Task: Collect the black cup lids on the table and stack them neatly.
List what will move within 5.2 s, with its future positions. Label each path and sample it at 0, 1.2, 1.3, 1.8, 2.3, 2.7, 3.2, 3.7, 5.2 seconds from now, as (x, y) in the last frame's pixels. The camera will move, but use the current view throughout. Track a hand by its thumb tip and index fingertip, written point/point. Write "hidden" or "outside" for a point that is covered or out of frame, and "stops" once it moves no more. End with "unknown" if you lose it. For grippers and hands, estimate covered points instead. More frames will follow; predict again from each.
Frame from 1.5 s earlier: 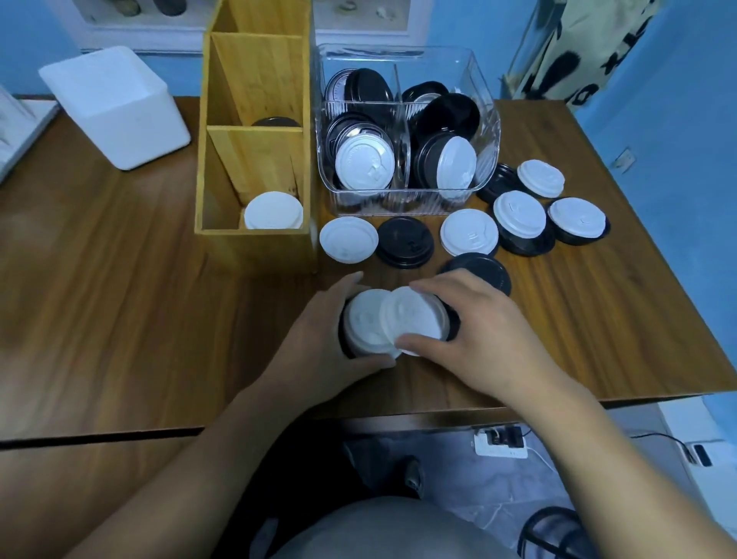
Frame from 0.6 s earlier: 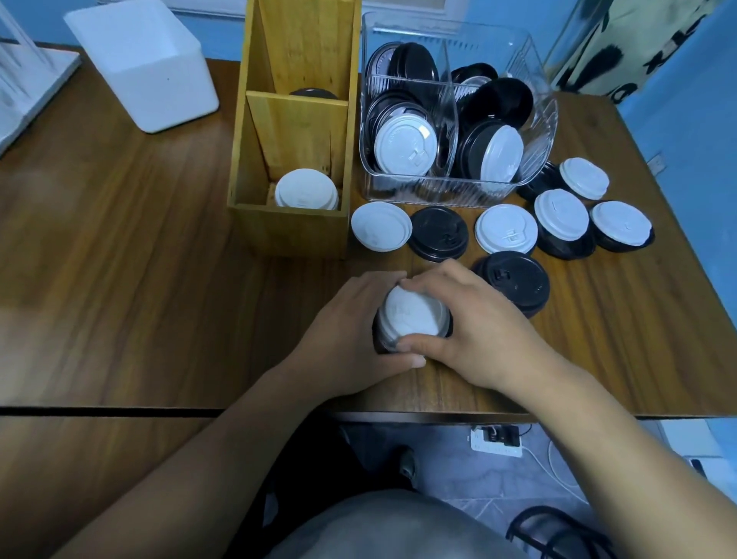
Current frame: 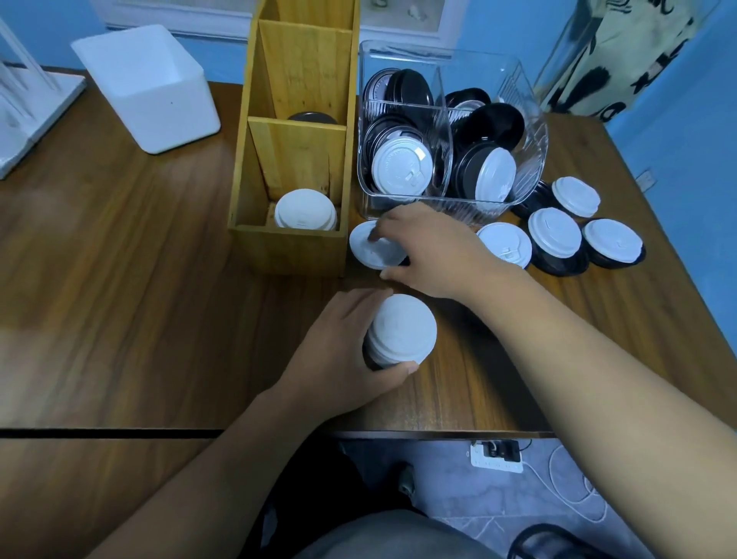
stack of white cup lids: (398, 333) (377, 324) (378, 323) (385, 326) (386, 326) (406, 323) (405, 323) (388, 313) (399, 320)
white cup lid: (404, 326) (382, 317) (383, 316) hidden hidden hidden hidden hidden hidden
white cup lid: (378, 244) (445, 314) (451, 288) (390, 320) (390, 319) (411, 316) (410, 316) (392, 307) hidden
white cup lid: (503, 244) (503, 244) (503, 244) (503, 244) (503, 244) (501, 245) (505, 254) (460, 372) (404, 313)
left hand: (412, 369)/(391, 296) (389, 360)/(374, 287) (387, 360)/(373, 284) (396, 365)/(375, 276) (400, 361)/(383, 295) (418, 357)/(399, 289) (418, 356)/(398, 287) (404, 348)/(379, 280) (410, 360)/(386, 278)
right hand: (380, 272)/(376, 237) (440, 345)/(436, 285) (446, 322)/(445, 258) (395, 346)/(370, 289) (375, 341)/(370, 282) (483, 250)/(507, 224) (486, 272)/(511, 222) (449, 386)/(454, 330) (388, 328)/(389, 274)

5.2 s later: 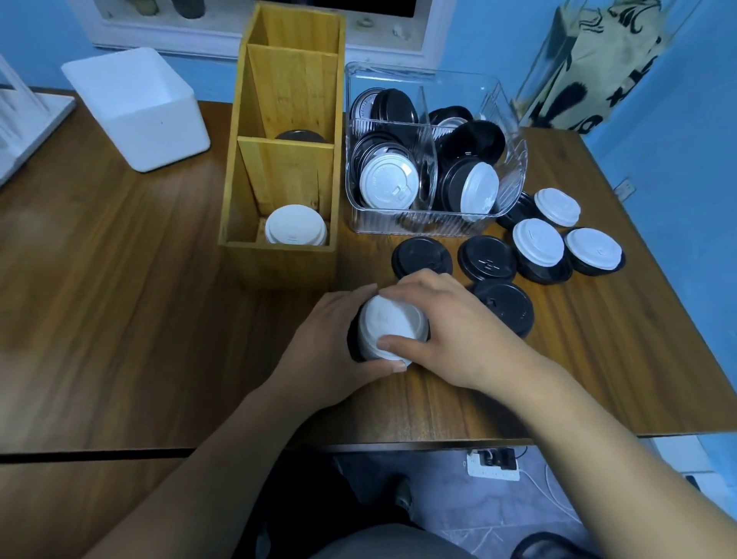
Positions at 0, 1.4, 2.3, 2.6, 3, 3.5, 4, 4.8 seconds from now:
stack of white cup lids: (389, 332) (429, 319) (429, 320) (427, 322) (429, 326) (434, 324) stops
white cup lid: (394, 325) (450, 306) hidden hidden hidden hidden hidden hidden
white cup lid: (538, 242) (593, 225) (484, 306) (471, 304) (459, 307) (472, 303) (485, 302) (483, 303)
white cup lid: (593, 248) (593, 248) (593, 248) (593, 248) (593, 248) (582, 244) (583, 249) (552, 355)
left hand: (401, 371)/(376, 291) (441, 345)/(421, 283) (449, 355)/(420, 289) stops
right hand: (378, 339)/(378, 287) (538, 259)/(554, 208) (420, 350)/(421, 282) (414, 340)/(422, 284) (414, 339)/(423, 287) (574, 244)/(589, 221) (571, 261)/(598, 223) (557, 373)/(545, 314)

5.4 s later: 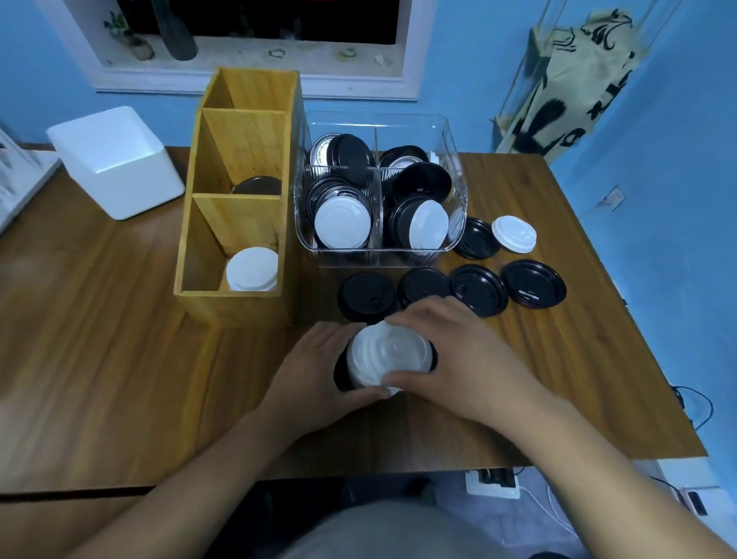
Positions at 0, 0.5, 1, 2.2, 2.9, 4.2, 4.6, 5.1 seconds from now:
stack of white cup lids: (378, 360) (374, 359) (377, 348) (379, 347) (382, 353) (379, 356) (353, 362) (308, 350)
white cup lid: (391, 353) (378, 352) (379, 340) (379, 341) (382, 345) hidden hidden hidden
white cup lid: (514, 234) (514, 234) (514, 234) (513, 349) (520, 382) (380, 349) (354, 354) (307, 341)
black cup lid: (367, 296) (367, 296) (367, 296) (367, 296) (367, 296) (367, 296) (367, 296) (357, 307)
left hand: (391, 390)/(370, 329) (389, 398)/(366, 322) (387, 372)/(368, 311) (390, 373)/(370, 311) (390, 380)/(371, 317) (396, 394)/(377, 317) (365, 390)/(343, 326) (317, 379)/(274, 313)
right hand: (384, 383)/(384, 318) (355, 378)/(360, 326) (454, 259)/(453, 252) (492, 360)/(517, 327) (515, 407)/(505, 349) (353, 363)/(377, 318) (344, 347)/(355, 317) (371, 321)/(343, 288)

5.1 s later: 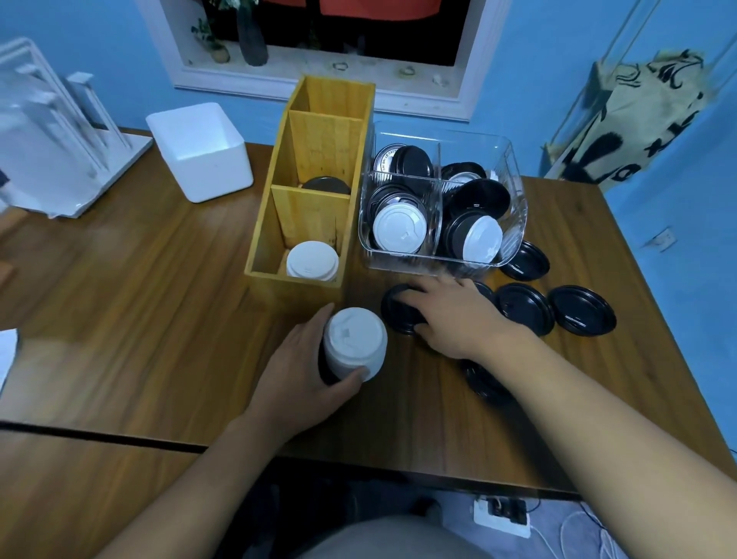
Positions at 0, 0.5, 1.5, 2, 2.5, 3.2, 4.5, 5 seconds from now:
stack of black cup lids: (488, 379) (496, 371) (531, 391) (534, 393) (509, 393) (506, 392) (480, 381) (481, 381)
black cup lid: (405, 309) (414, 334) (452, 362) (553, 344) (538, 386) (535, 385) (484, 376) (485, 377)
black cup lid: (478, 293) (478, 293) (478, 293) (478, 293) (478, 293) (478, 293) (467, 313) (510, 324)
left hand: (365, 371)/(330, 303) (402, 409)/(402, 372) (466, 396)/(441, 325) (516, 410)/(491, 307) (524, 430)/(496, 354) (523, 427)/(499, 355) (490, 414)/(469, 348) (490, 415)/(474, 349)
right hand: (417, 324)/(394, 290) (480, 386)/(465, 344) (512, 399)/(494, 337) (554, 383)/(544, 308) (530, 422)/(518, 350) (525, 412)/(509, 343) (473, 330)/(451, 283) (501, 348)/(497, 291)

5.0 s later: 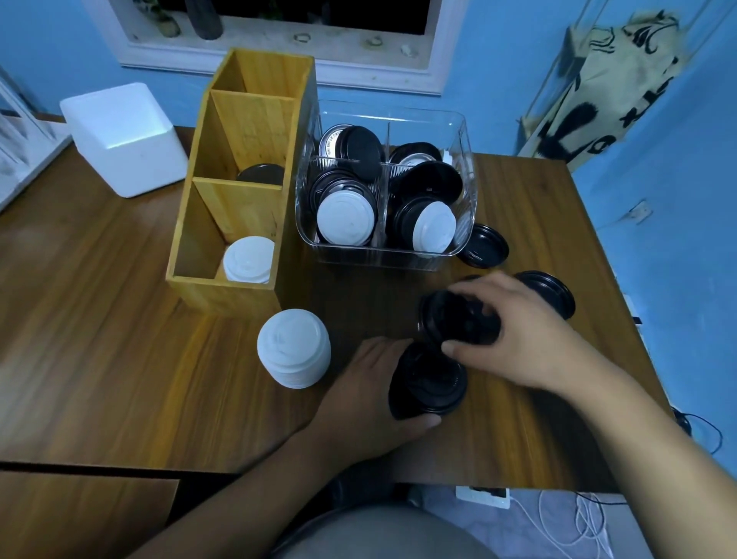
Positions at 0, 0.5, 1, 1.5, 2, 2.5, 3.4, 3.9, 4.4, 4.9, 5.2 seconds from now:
stack of black cup lids: (427, 382) (425, 382) (428, 380) (428, 380) (429, 380) (423, 382) (471, 352) (481, 345) (482, 344) (476, 343) (474, 344)
black cup lid: (456, 320) (434, 370) (433, 373) (433, 372) (434, 372) hidden hidden hidden hidden hidden hidden
black cup lid: (485, 299) (485, 299) (480, 302) (506, 367) (513, 383) (433, 372) (477, 345) (488, 337) (488, 337) hidden hidden
black cup lid: (546, 294) (546, 294) (546, 294) (546, 294) (546, 294) (546, 294) (545, 294) (549, 349) (563, 342) (504, 332) (490, 336)
left hand: (437, 416)/(422, 346) (438, 424)/(415, 339) (442, 417)/(417, 335) (442, 417)/(417, 337) (444, 417)/(416, 337) (443, 422)/(410, 330) (491, 385)/(450, 312) (500, 376)/(462, 307) (500, 376)/(464, 308) (500, 378)/(455, 304) (496, 379)/(451, 300)
right hand: (444, 349)/(444, 285) (415, 402)/(423, 327) (492, 341)/(483, 314) (526, 328)/(502, 326) (500, 415)/(494, 347) (417, 401)/(416, 327) (549, 332)/(545, 313) (541, 305)/(519, 311) (541, 358)/(553, 304) (489, 359)/(482, 291) (477, 364)/(460, 294)

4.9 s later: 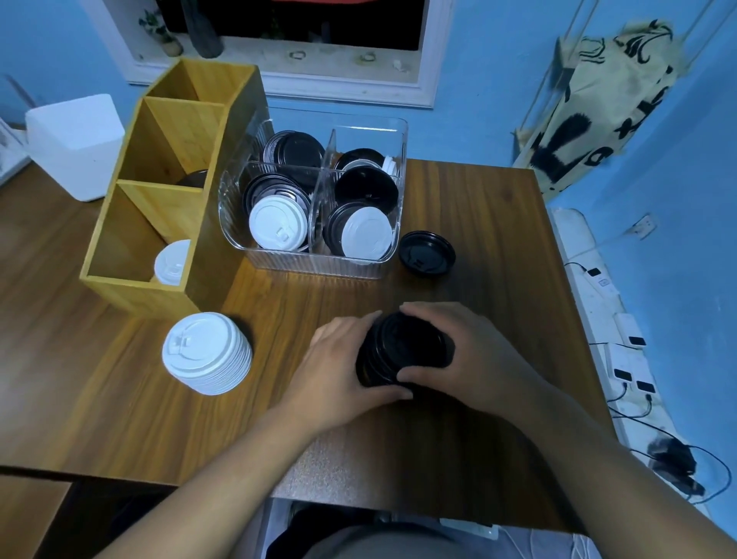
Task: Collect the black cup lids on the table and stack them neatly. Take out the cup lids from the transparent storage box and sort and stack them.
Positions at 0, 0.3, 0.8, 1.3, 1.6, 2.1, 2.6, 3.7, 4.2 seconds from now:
stack of white cup lids: (206, 353) (206, 353) (206, 353) (206, 353) (206, 353) (206, 353) (206, 353) (351, 322) (406, 306)
white cup lid: (198, 343) (198, 343) (198, 343) (198, 343) (198, 343) (198, 343) (198, 343) (351, 315) (408, 297)
stack of black cup lids: (393, 354) (391, 356) (395, 353) (395, 354) (395, 354) (394, 353) (387, 353) (440, 321) (471, 316)
black cup lid: (426, 254) (426, 254) (426, 254) (469, 299) (483, 340) (462, 316) (393, 344) (441, 312) (472, 308)
left hand: (413, 393)/(383, 313) (411, 393)/(379, 308) (410, 389)/(389, 313) (409, 390)/(386, 314) (410, 389)/(387, 315) (410, 391)/(385, 316) (409, 395)/(376, 302) (369, 350)/(351, 303) (424, 334)/(404, 276)
right hand: (398, 372)/(400, 299) (388, 377)/(381, 302) (419, 289)/(415, 267) (479, 267)/(460, 272) (472, 301)/(470, 289) (438, 335)/(453, 279) (371, 368)/(380, 306) (423, 340)/(449, 283) (456, 328)/(482, 275)

